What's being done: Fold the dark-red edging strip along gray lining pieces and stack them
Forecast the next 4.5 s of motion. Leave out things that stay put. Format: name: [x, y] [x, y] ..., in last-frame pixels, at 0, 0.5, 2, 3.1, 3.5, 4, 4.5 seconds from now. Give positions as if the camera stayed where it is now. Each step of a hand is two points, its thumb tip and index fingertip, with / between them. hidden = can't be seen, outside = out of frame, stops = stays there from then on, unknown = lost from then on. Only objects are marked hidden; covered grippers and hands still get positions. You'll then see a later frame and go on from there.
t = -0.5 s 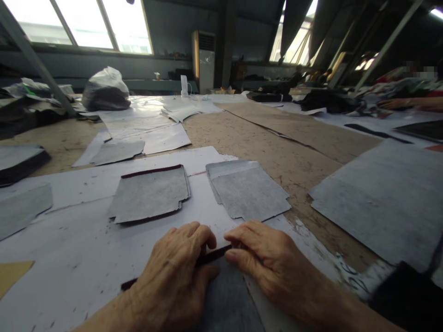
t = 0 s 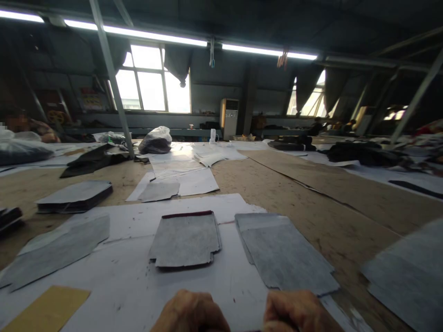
gray lining piece with dark-red edge: outside [208, 313] [188, 239] stops
gray lining piece with dark-red edge: [284, 251] [284, 251] [284, 251] [284, 251] [280, 243] [278, 237] [276, 236]

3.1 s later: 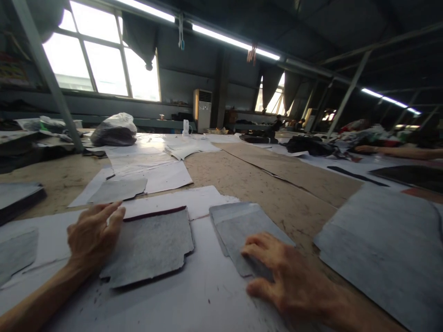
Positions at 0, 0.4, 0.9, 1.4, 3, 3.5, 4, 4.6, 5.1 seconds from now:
gray lining piece with dark-red edge: [248, 231] [252, 229] [249, 225] [248, 224] outside outside outside outside outside
left hand: [121, 208]/[122, 203] [198, 274]/[217, 259] [239, 262]/[249, 258] [238, 254]/[238, 253] outside/[182, 324] outside/[191, 327] outside outside outside
right hand: [253, 277]/[242, 253] [263, 266]/[254, 274] [265, 242]/[257, 248] [266, 241]/[268, 250] unknown

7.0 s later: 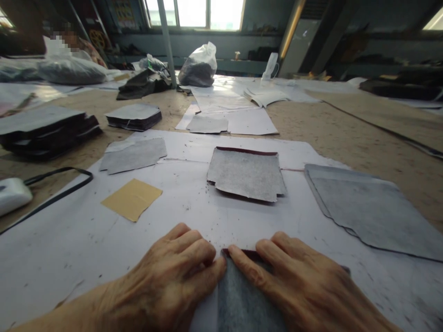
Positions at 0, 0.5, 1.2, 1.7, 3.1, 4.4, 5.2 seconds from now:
gray lining piece with dark-red edge: [253, 302] [251, 301] [257, 308] [268, 323] [340, 322] [333, 327] [314, 281]
left hand: [213, 282]/[228, 265] [209, 281]/[228, 268] [201, 280]/[231, 271] [213, 287]/[252, 265] [339, 281]/[374, 285] [313, 287]/[329, 285] [281, 263]/[304, 254]
right hand: [265, 276]/[231, 248] [268, 272]/[231, 249] [275, 278]/[238, 251] [280, 289]/[252, 273] outside/[351, 286] [410, 324]/[352, 278] [345, 267]/[337, 274]

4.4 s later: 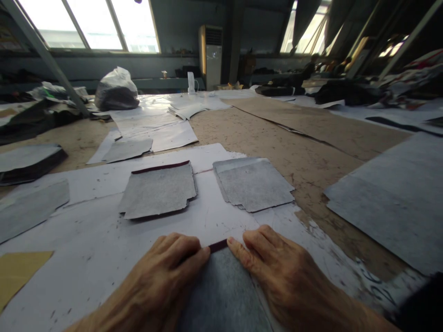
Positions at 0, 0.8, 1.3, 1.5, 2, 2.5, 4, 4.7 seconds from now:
gray lining piece with dark-red edge: [211, 297] [207, 263] [186, 269] [176, 272] [146, 280] [158, 186] [155, 190] [155, 190]
left hand: [191, 273]/[212, 261] [187, 262]/[201, 243] unknown
right hand: [258, 259]/[230, 245] [227, 238]/[225, 246] unknown

